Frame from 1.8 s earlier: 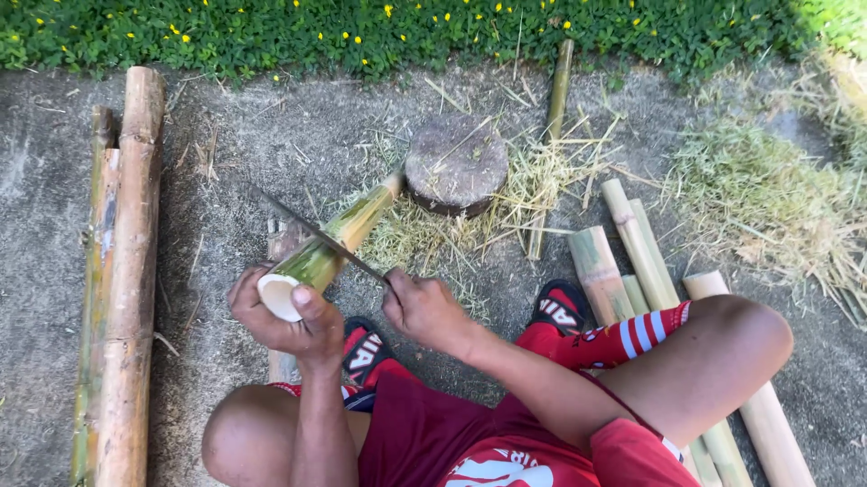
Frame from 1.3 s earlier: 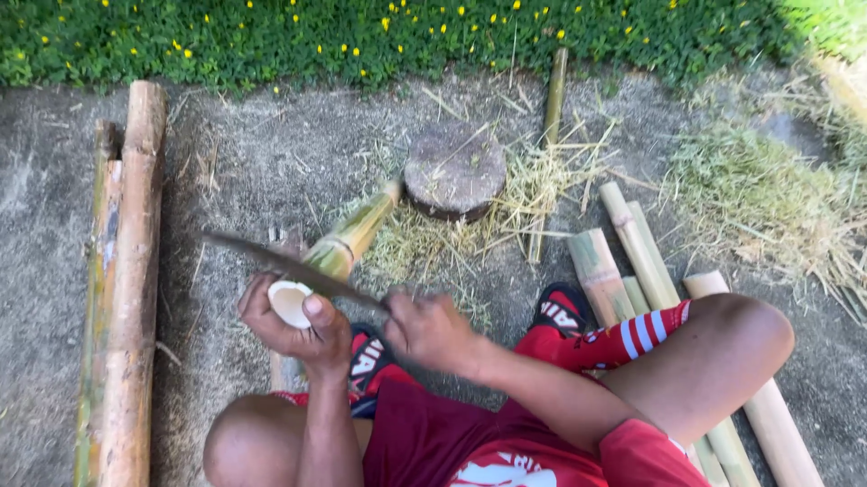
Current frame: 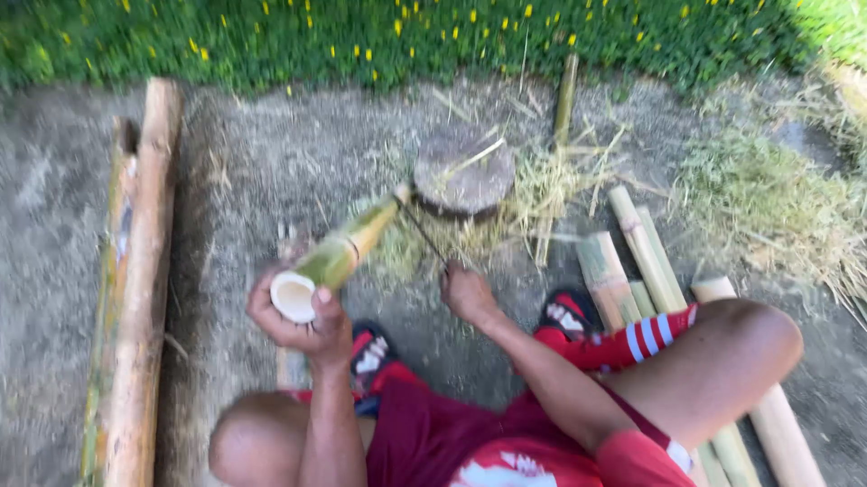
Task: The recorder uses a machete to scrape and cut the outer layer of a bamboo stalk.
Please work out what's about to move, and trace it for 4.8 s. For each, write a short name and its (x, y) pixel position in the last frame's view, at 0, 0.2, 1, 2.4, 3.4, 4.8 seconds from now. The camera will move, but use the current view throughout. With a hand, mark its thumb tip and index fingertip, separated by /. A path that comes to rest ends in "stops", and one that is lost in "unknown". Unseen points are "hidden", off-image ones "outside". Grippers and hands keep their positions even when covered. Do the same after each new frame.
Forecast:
machete: (427, 238) (395, 225) (294, 275) (333, 263) (368, 261) (337, 252)
left hand: (323, 297)/(274, 276) (323, 292)/(275, 276) (328, 315)/(282, 288) (315, 313)/(281, 283) (320, 326)/(283, 282) (336, 310)/(298, 285)
right hand: (446, 273)/(449, 274) (429, 274)/(434, 266) (390, 329)/(388, 314) (405, 308)/(409, 296) (412, 309)/(409, 305) (408, 313)/(409, 309)

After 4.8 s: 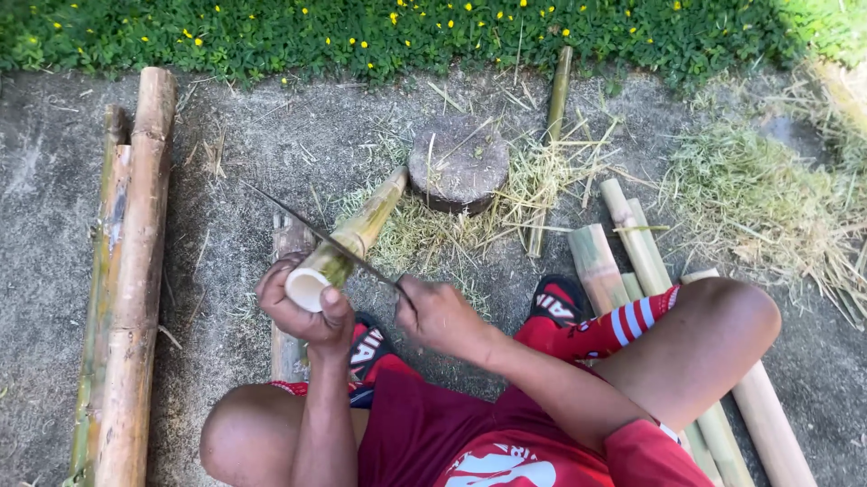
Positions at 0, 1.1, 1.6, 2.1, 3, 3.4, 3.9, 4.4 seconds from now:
machete: (329, 239) (347, 233) (363, 241) (366, 252) (362, 220) (411, 220) (289, 260) (347, 253)
left hand: (329, 296)/(290, 272) (342, 302)/(298, 268) (338, 291)/(294, 264) (339, 305)/(292, 274) (313, 301)/(270, 273) (313, 299)/(273, 273) (321, 293)/(281, 283) (322, 280)/(285, 273)
right hand: (401, 301)/(403, 297) (411, 296)/(415, 292) (407, 302)/(412, 297) (418, 294)/(421, 289) (416, 268)/(414, 272) (434, 251)/(436, 255) (381, 322)/(380, 313) (403, 309)/(408, 302)

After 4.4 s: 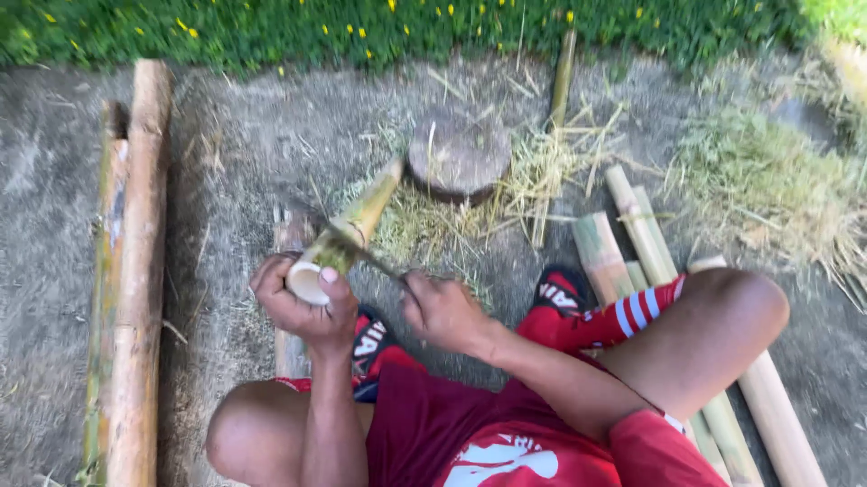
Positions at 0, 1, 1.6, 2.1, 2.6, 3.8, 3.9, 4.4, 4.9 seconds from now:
machete: (352, 246) (369, 234) (364, 257) (348, 259) (360, 234) (364, 222) (358, 232) (359, 242) (381, 211)
left hand: (328, 273)/(290, 265) (341, 287)/(300, 275) (335, 287)/(296, 269) (345, 287)/(303, 271) (338, 288)/(298, 275) (330, 276)/(289, 260) (316, 272)/(280, 259) (327, 269)/(291, 250) (329, 279)/(299, 252)
right hand: (407, 303)/(413, 296) (419, 292)/(424, 281) (415, 293)/(417, 292) (406, 299)/(408, 291) (411, 280)/(414, 279) (416, 261)/(424, 256) (413, 281)/(421, 267) (421, 273)/(423, 264) (422, 256)/(424, 236)

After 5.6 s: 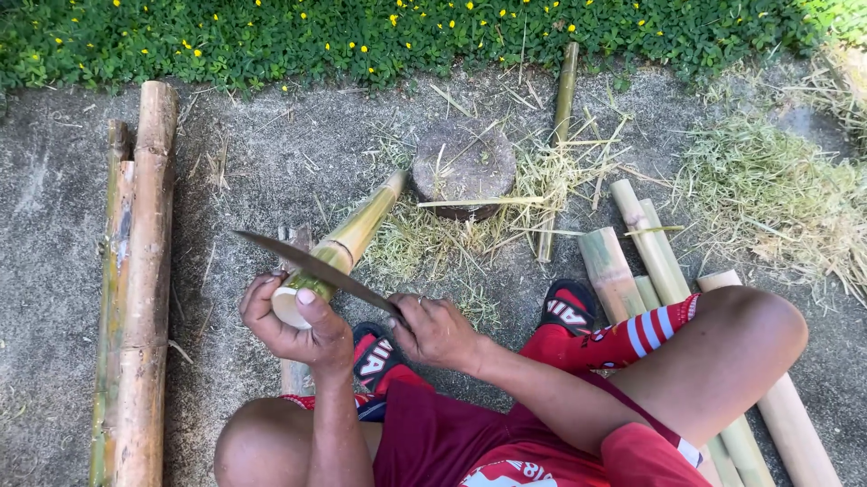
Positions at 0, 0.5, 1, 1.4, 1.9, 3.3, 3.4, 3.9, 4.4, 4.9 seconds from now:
machete: (324, 271) (325, 245) (327, 246) (356, 236) (340, 240) (436, 271) (441, 273) (315, 277) (315, 279) (363, 250)
left hand: (303, 294)/(279, 284) (286, 292)/(262, 280) (279, 293)/(261, 281) (275, 289)/(255, 277) (271, 290)/(255, 282) (280, 291)/(258, 281) (272, 291)/(251, 278) (302, 294)/(280, 286) (323, 298)/(297, 293) (303, 297)/(284, 289)
right hand: (393, 316)/(395, 299) (402, 308)/(402, 309) (396, 296)/(396, 291) (408, 297)/(410, 288) (393, 301)/(393, 296) (424, 266)/(436, 272) (438, 275)/(440, 273) (391, 331)/(392, 324) (398, 331)/(403, 327) (409, 295)/(413, 295)

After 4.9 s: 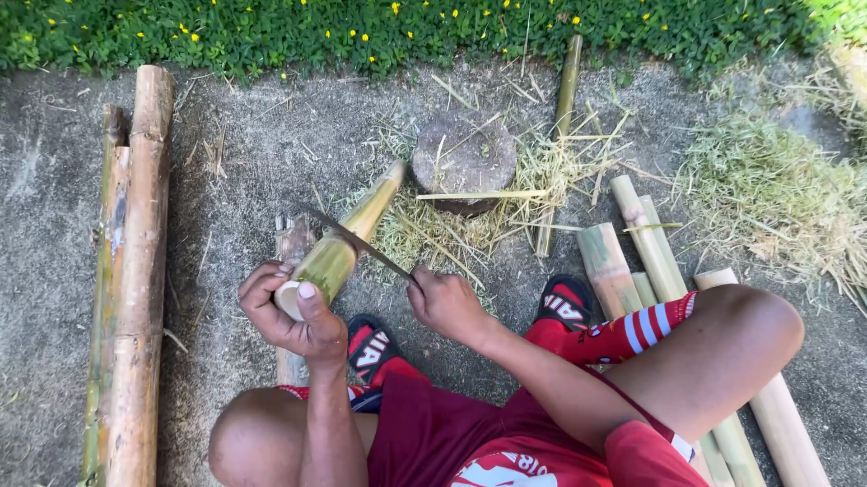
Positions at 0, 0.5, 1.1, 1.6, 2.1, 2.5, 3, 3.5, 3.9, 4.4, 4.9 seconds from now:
green partly scraped bamboo stalk: (343, 245) (341, 240) (346, 241) (342, 240) (336, 240) (333, 237) (327, 242) (333, 235) (330, 197) (310, 93) (349, 150)
machete: (363, 245) (391, 222) (355, 240) (312, 263) (311, 271) (351, 231) (372, 222) (412, 239) (449, 228) (486, 216) (446, 188)
left hand: (303, 290)/(285, 282) (303, 282)/(286, 276) (312, 283)/(300, 270) (298, 284)/(281, 280) (293, 283)/(281, 286) (281, 284)/(269, 285) (273, 286)/(262, 283) (325, 269)/(240, 271) (280, 190)/(221, 175) (204, 53)/(137, 44) (287, 158)/(219, 128)
right hand: (409, 291)/(412, 290) (441, 269)/(437, 269) (429, 250)/(435, 258) (391, 320)/(396, 317) (387, 315)/(391, 309) (398, 284)/(402, 286) (415, 268)/(415, 275) (437, 272)/(438, 277) (464, 279)/(468, 292) (485, 265)/(481, 266) (478, 248)/(476, 224)

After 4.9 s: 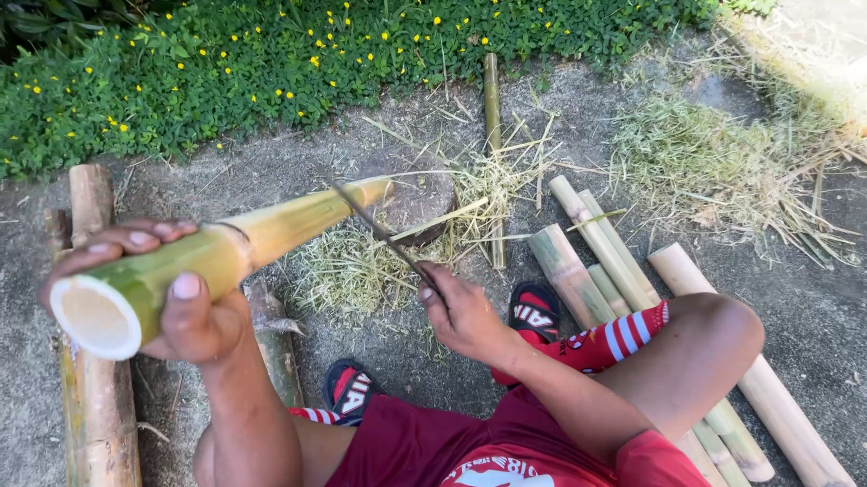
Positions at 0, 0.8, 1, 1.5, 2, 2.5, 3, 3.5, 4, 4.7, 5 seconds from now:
green partly scraped bamboo stalk: (251, 241) (258, 282) (257, 285) (268, 269) (274, 268) (258, 278) (252, 280) (253, 276) (257, 273) (247, 278) (259, 265)
machete: (383, 234) (312, 245) (292, 256) (268, 252) (302, 247) (286, 270) (372, 231) (248, 285) (285, 252) (373, 219) (379, 216)
left hand: (178, 271)/(95, 257) (184, 333)/(107, 337) (176, 340)/(103, 344) (195, 322)/(118, 326) (215, 319)/(135, 323) (178, 335)/(106, 344) (165, 338)/(91, 338) (159, 347)/(97, 344) (176, 339)/(105, 336) (154, 343)/(88, 337) (165, 332)/(81, 310)
right hand: (428, 287)/(421, 262) (395, 292)/(390, 280) (385, 297)/(383, 273) (379, 310)/(375, 281) (398, 294)/(395, 275) (387, 297)/(382, 285) (418, 268)/(407, 253) (365, 326)/(353, 296) (384, 301)/(381, 283) (418, 268)/(418, 258) (415, 270)/(408, 238)

